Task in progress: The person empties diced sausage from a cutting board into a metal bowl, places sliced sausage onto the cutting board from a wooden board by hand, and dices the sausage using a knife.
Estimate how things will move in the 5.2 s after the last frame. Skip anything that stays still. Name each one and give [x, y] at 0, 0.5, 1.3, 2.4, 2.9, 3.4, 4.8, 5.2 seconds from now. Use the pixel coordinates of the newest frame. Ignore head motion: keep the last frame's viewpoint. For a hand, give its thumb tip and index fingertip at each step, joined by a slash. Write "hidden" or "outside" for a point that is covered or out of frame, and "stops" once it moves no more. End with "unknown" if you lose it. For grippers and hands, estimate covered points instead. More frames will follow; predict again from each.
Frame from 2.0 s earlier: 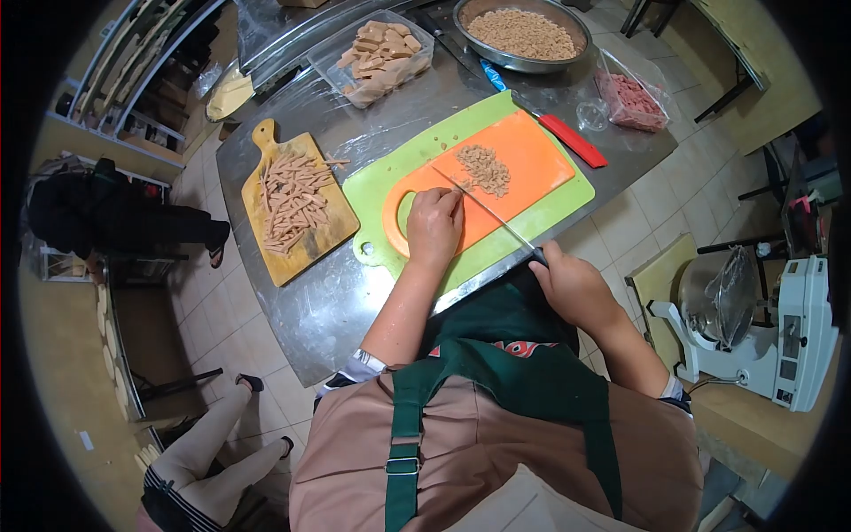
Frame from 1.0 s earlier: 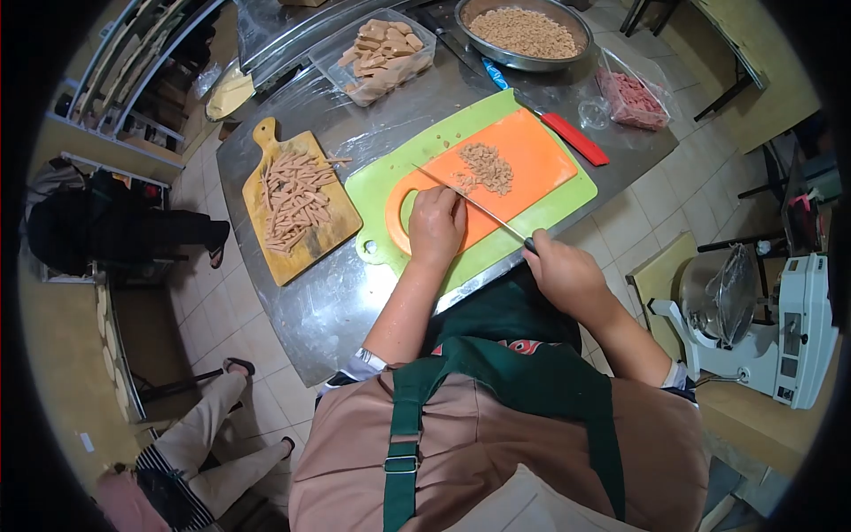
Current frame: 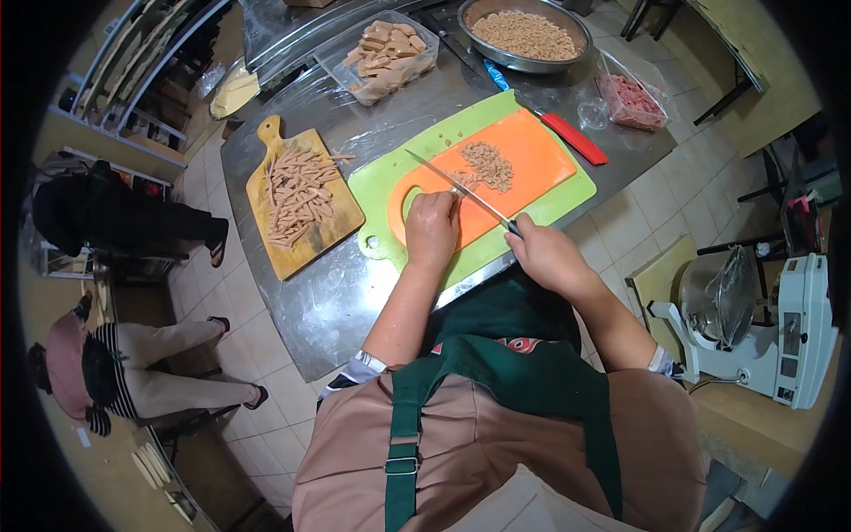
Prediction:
kitchen knife with dark handle: [468, 193] [462, 196] [469, 212] [462, 215] [469, 209] [469, 213] [462, 206] [455, 205]
right hand: [511, 237]/[525, 234] [506, 241]/[520, 236] [513, 263]/[530, 257] [509, 265]/[524, 260] [512, 257]/[526, 253] [513, 263]/[526, 257] [512, 256]/[526, 251] [499, 250]/[513, 248]

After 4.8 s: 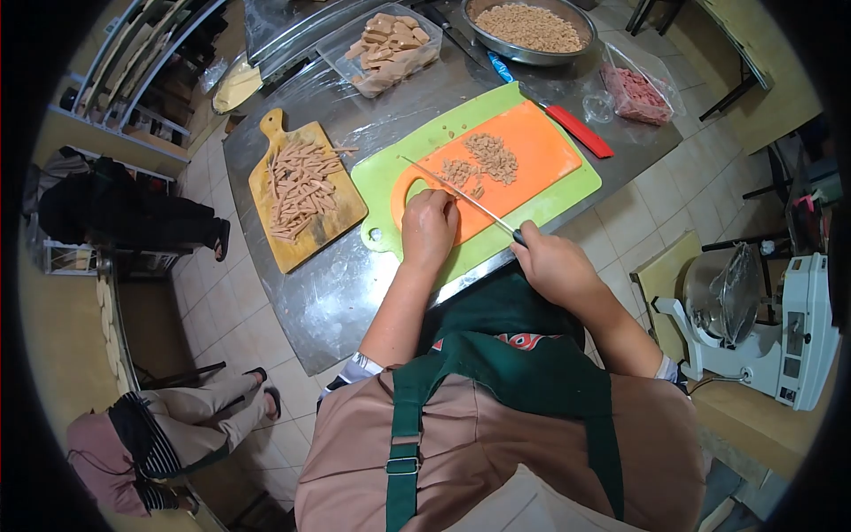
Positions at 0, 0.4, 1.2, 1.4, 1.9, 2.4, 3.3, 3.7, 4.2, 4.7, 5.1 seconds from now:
kitchen knife with dark handle: [465, 198] [459, 197] [480, 180] [480, 178] [501, 153] [524, 151] [519, 166] [518, 176] [508, 193] [503, 195] [497, 198]
bunch of sausage strips: [451, 199] [451, 198] [434, 202] [429, 198] [453, 184] [469, 172] [470, 180] [458, 184] stops
left hand: [452, 203]/[448, 201] [451, 203]/[447, 201] [433, 211]/[428, 202] [424, 205]/[422, 199] [458, 192]/[453, 188] [481, 194]/[477, 178] [488, 200]/[482, 195] [495, 211]/[484, 209] [472, 194]/[461, 200] [468, 193]/[459, 182] [465, 190]/[464, 180]
right hand: [516, 249]/[531, 243] [503, 243]/[517, 241] [516, 221]/[526, 218] [516, 220]/[525, 215] [538, 205]/[551, 211] [559, 206]/[571, 214] [557, 223]/[564, 221] [561, 230]/[567, 226] [554, 244]/[563, 241] [548, 242]/[560, 240] [547, 249]/[560, 245]

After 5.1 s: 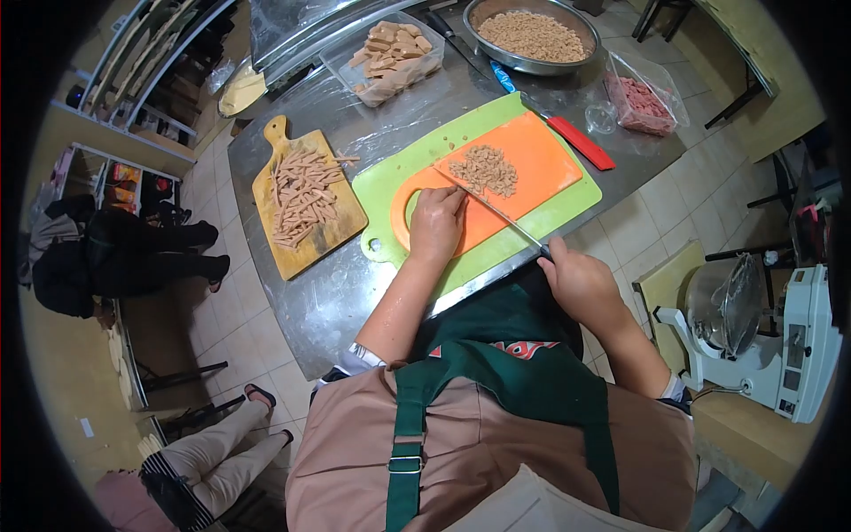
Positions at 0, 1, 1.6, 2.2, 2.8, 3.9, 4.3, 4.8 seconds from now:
kitchen knife with dark handle: [495, 211] [480, 211] [470, 202] [468, 198] [466, 206] [473, 220] [460, 211] [461, 210]
left hand: [464, 202]/[463, 192] [457, 205]/[458, 198] [457, 203]/[455, 202] [458, 208]/[457, 204] [454, 210]/[451, 209] stops
right hand: [543, 263]/[557, 259] [528, 260]/[543, 254] [515, 254]/[527, 249] [511, 249]/[523, 244] [515, 257]/[529, 248] [515, 270]/[531, 261] [512, 262]/[527, 253] [511, 262]/[527, 255]

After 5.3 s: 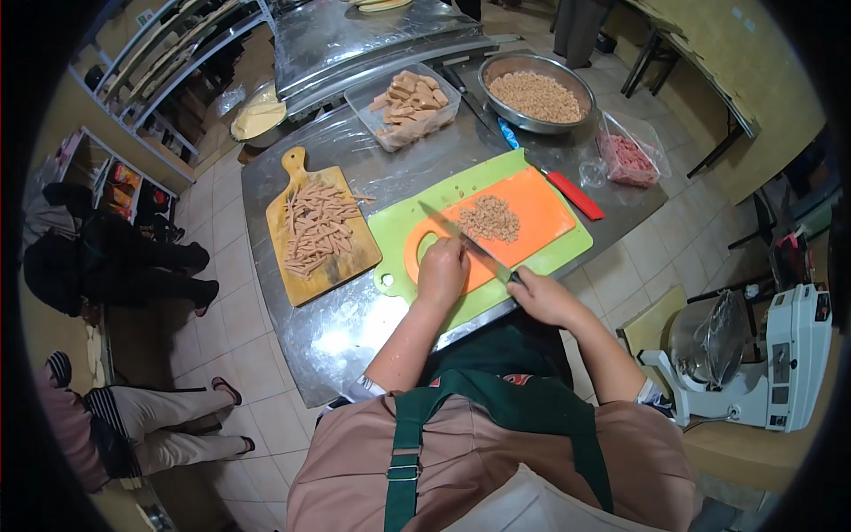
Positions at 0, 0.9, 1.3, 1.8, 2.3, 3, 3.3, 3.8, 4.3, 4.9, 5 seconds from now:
kitchen knife with dark handle: [473, 246] [483, 238] [483, 237] [484, 241] [479, 239] [477, 255] [473, 248] [490, 229] [487, 224] stops
left hand: [462, 254]/[458, 253] [468, 242]/[464, 243] [472, 262]/[461, 260] [469, 246]/[462, 244] [466, 243]/[456, 249] [464, 248]/[455, 253] [462, 248]/[453, 254] [465, 246]/[463, 224] [447, 236]/[434, 207] [454, 241]/[443, 211] [453, 241]/[443, 212]
right hand: [510, 287]/[517, 282] [517, 276]/[524, 270] [516, 278]/[521, 268] [519, 284]/[531, 282] [516, 284]/[526, 280] [518, 299]/[529, 293] [514, 294]/[527, 289] [519, 268]/[529, 268] stops

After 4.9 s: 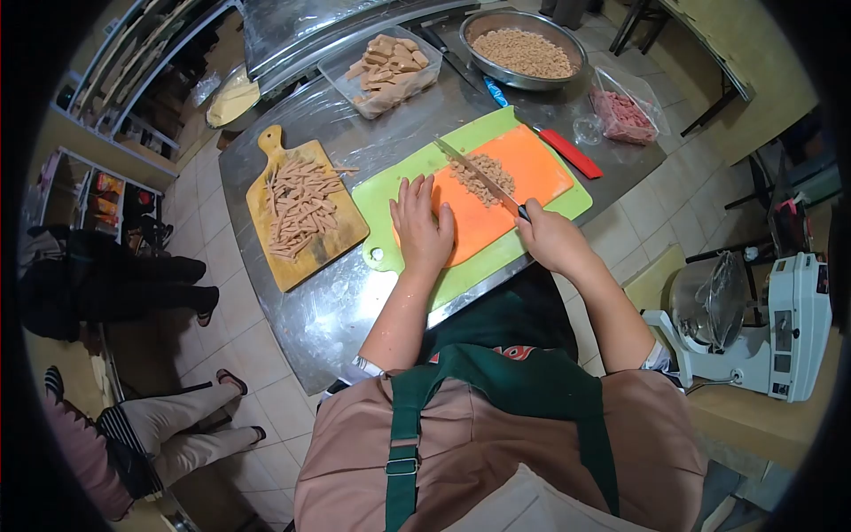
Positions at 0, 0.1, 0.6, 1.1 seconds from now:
kitchen knife with dark handle: [487, 182] [481, 186] [495, 179] [509, 167]
right hand: [519, 223]/[533, 221] [516, 228]/[531, 226] [527, 221]/[542, 220] [537, 213]/[550, 213]

